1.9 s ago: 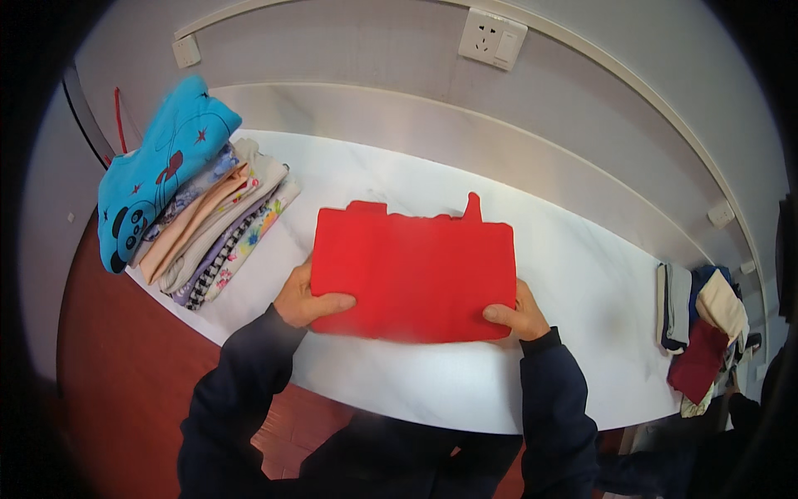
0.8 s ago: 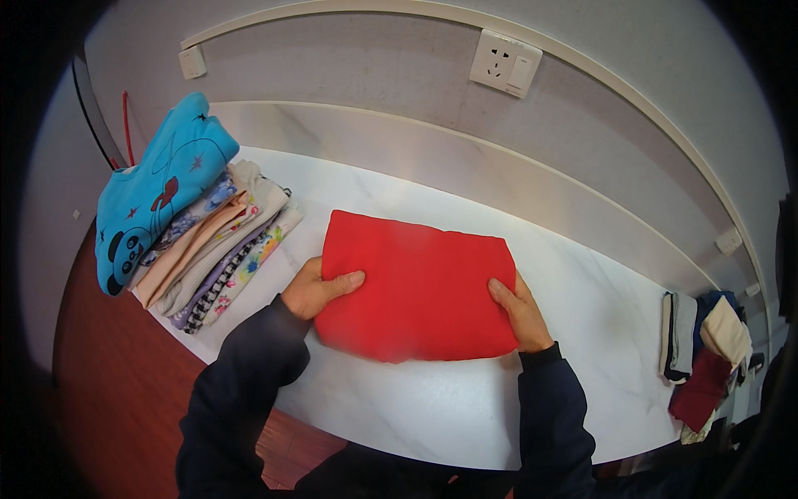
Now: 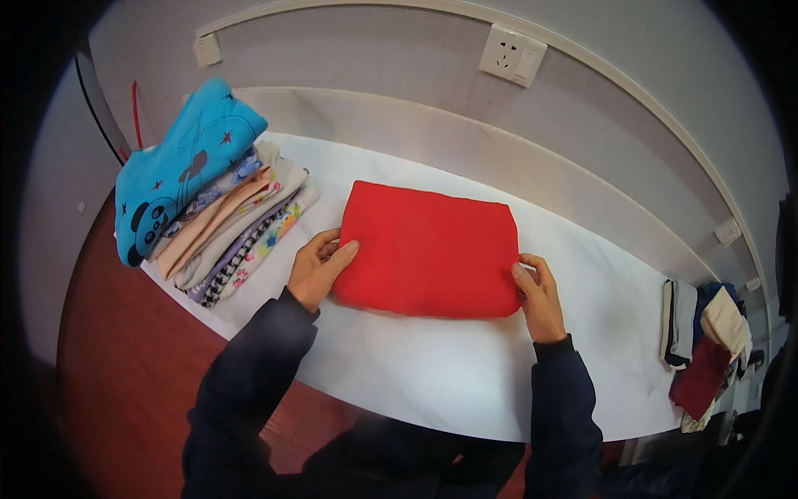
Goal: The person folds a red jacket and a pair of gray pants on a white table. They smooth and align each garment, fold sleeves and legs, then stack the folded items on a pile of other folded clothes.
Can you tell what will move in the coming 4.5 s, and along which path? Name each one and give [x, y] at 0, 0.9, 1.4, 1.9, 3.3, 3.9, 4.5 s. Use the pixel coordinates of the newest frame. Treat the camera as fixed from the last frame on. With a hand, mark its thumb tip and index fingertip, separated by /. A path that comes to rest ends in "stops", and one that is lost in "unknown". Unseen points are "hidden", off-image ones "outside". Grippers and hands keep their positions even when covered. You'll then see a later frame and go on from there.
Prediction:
red jacket: [426, 251] [427, 253] [429, 260] [425, 300] [427, 375] [415, 408] [369, 424]
left hand: [353, 244]/[349, 233] [355, 245]/[345, 224] [436, 251]/[435, 210] [432, 296]/[430, 249] [338, 387]/[344, 374] [346, 428]/[359, 400] [310, 464]/[316, 429]
right hand: [516, 266]/[514, 258] [502, 265]/[512, 260] [456, 254]/[468, 226] [458, 299]/[471, 263] [511, 429]/[519, 422] [517, 433]/[499, 429] [481, 431]/[474, 392]

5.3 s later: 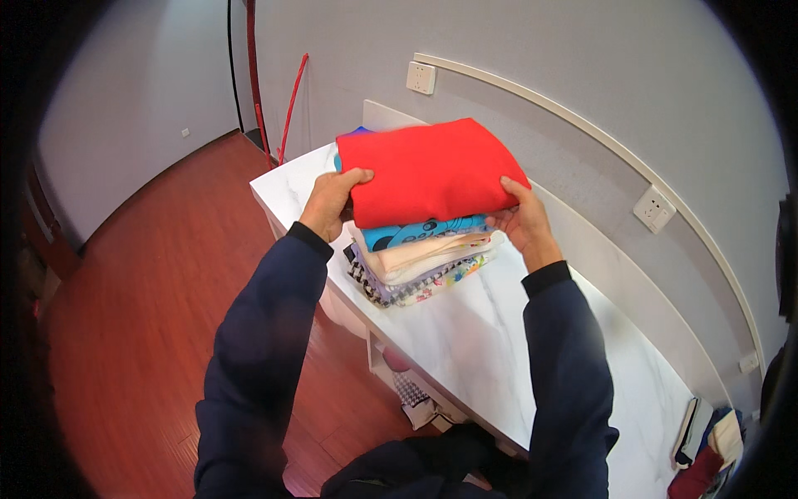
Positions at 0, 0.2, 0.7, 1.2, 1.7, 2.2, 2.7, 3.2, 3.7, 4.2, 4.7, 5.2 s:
gray pants with yellow flower: [696, 430] [696, 430] [696, 430] [696, 430] [696, 430] [696, 430] [697, 427] [620, 451] [629, 464] [631, 458] [635, 466] [624, 461]
left hand: [370, 169]/[369, 176] [363, 163]/[367, 167] [358, 152]/[368, 167] [348, 186]/[330, 181] [545, 386]/[542, 387] [582, 424]/[579, 423] [575, 417]/[573, 418] [593, 429]/[613, 413] [605, 424]/[619, 424] [620, 417]/[635, 414] [631, 421]/[645, 419] [603, 391]/[612, 386]
right hand: [505, 173]/[496, 179] [504, 174]/[494, 180] [511, 175]/[499, 192] [512, 256]/[510, 259] [550, 393]/[551, 397] [670, 440]/[666, 443] [690, 449]/[689, 452] [623, 444]/[626, 440] [636, 469]/[639, 465] [637, 477]/[645, 471] [656, 485]/[660, 479] [669, 497]/[673, 492]

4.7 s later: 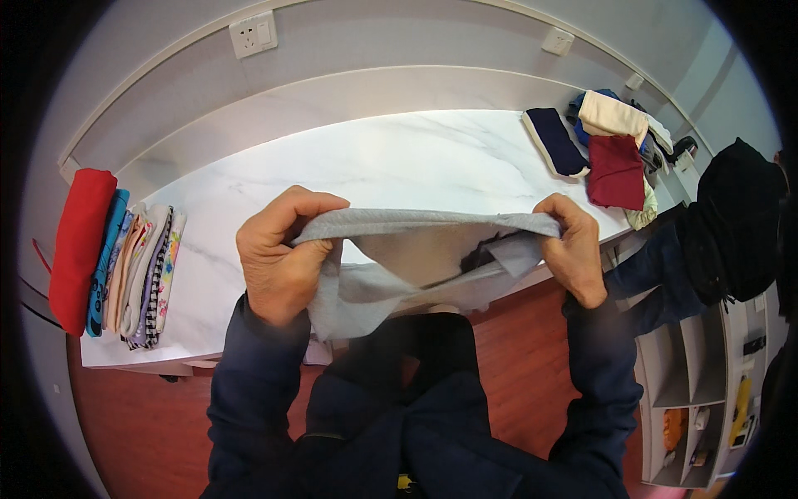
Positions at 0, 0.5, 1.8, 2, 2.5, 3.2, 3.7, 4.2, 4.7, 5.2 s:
gray pants with yellow flower: [421, 258] [418, 260] [326, 249] [334, 249] [347, 242] [369, 241] [364, 239] [346, 243] [317, 252] [349, 244]
left hand: [332, 227]/[343, 207] [300, 224]/[304, 210] [366, 318]/[355, 286] [377, 321]/[366, 287] [345, 324]/[328, 293] [230, 309]/[235, 307] [238, 302]/[215, 273] [226, 303]/[224, 291] [205, 318]/[207, 313] [341, 273]/[340, 248]
right hand: [543, 227]/[539, 217] [589, 219]/[587, 212] [414, 305]/[403, 289] [433, 256]/[433, 247] [415, 314]/[410, 280] [496, 272]/[486, 265] [465, 262]/[462, 242] [308, 296]/[298, 279] [310, 302]/[305, 291] [393, 247]/[388, 231]

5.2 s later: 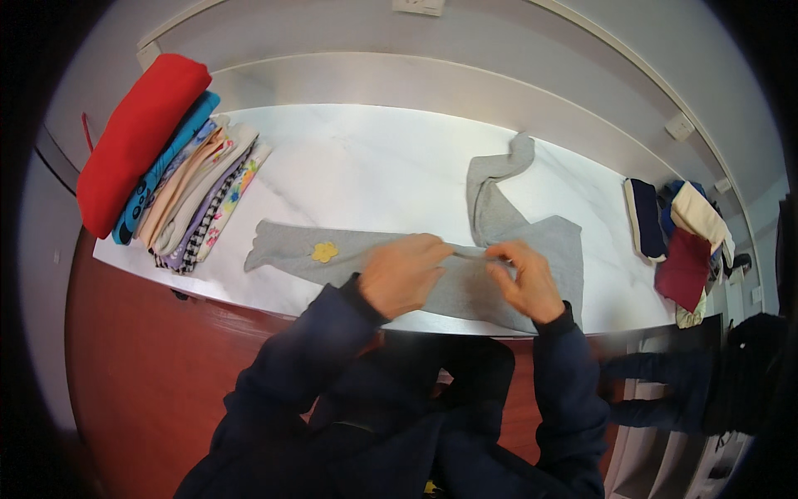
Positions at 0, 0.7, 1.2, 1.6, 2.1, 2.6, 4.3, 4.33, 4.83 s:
gray pants with yellow flower: [476, 259] [480, 258] [478, 261] [475, 256] [483, 251] [479, 252] [476, 252] [476, 252] [483, 244]
left hand: [438, 277]/[447, 253] [481, 190]/[474, 179] [416, 186]/[408, 187] [464, 220]/[468, 209] [428, 189]/[420, 173] [359, 185]/[360, 181] [441, 179]/[442, 166] [439, 178]/[440, 166] [445, 159]/[445, 153]
right hand: [492, 269]/[493, 251] [502, 255]/[503, 236] [519, 281]/[524, 245] [551, 257]/[557, 234] [557, 256]/[567, 236] [544, 245]/[547, 222] [575, 225]/[575, 209] [575, 225]/[574, 210] [584, 211]/[584, 208]

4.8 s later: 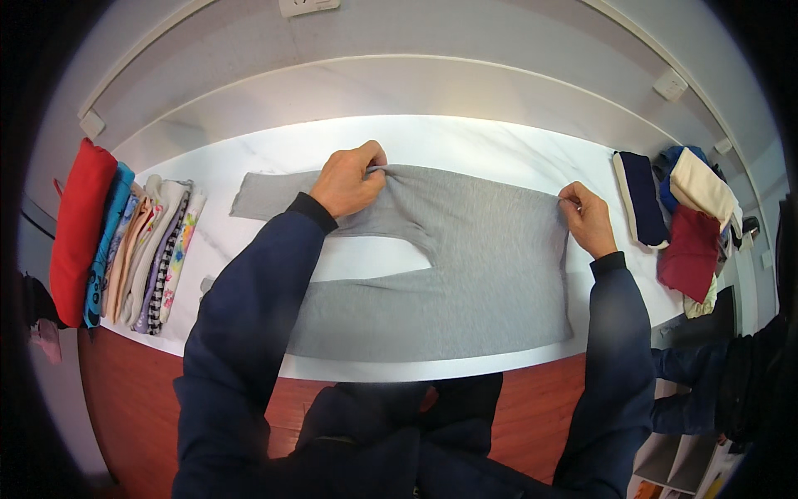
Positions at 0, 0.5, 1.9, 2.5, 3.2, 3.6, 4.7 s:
gray pants with yellow flower: [439, 264] [406, 301] [404, 302] [416, 298] [412, 301] [406, 308] [383, 308]
left hand: [377, 173]/[377, 166] [377, 307]/[382, 299] [461, 338]/[465, 309] [444, 327]/[448, 320] [440, 342]/[444, 338] [458, 353]/[459, 344] [339, 306]/[355, 283]
right hand: [563, 204]/[563, 199] [589, 302]/[587, 298] [569, 331]/[573, 314] [571, 323]/[569, 311] [565, 343]/[566, 328] [575, 326]/[577, 308] [453, 329]/[447, 299]

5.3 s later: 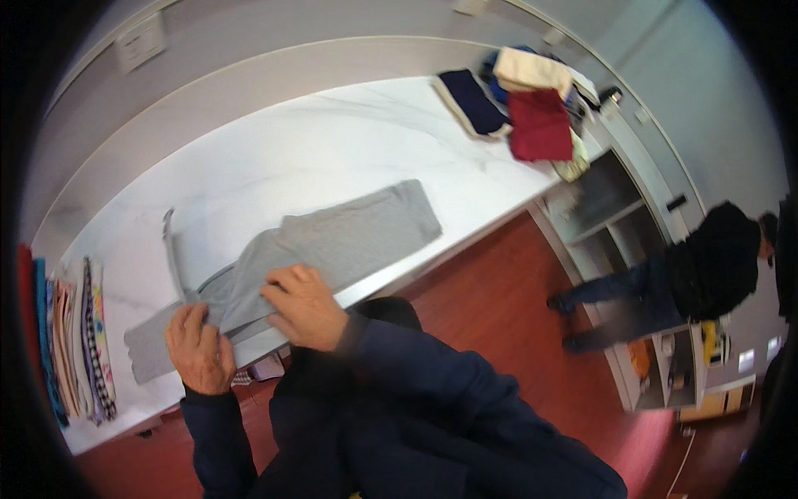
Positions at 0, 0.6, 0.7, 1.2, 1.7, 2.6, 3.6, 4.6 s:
gray pants with yellow flower: [287, 262] [295, 249] [293, 247] [297, 253] [276, 275] [259, 285] [241, 294] [244, 293]
left hand: [214, 337]/[210, 326] [239, 297]/[235, 279] [239, 294]/[236, 275] [249, 301]/[250, 278] [241, 328]/[223, 304] [181, 320]/[158, 302] [172, 353]/[153, 343] [151, 342]/[137, 337]
right hand: [275, 317]/[270, 296] [259, 319]/[259, 296] [257, 313]/[256, 289] [291, 262]/[296, 228] [320, 258]/[317, 223] [281, 305]/[265, 279] [252, 332]/[230, 308] [235, 364]/[210, 347]

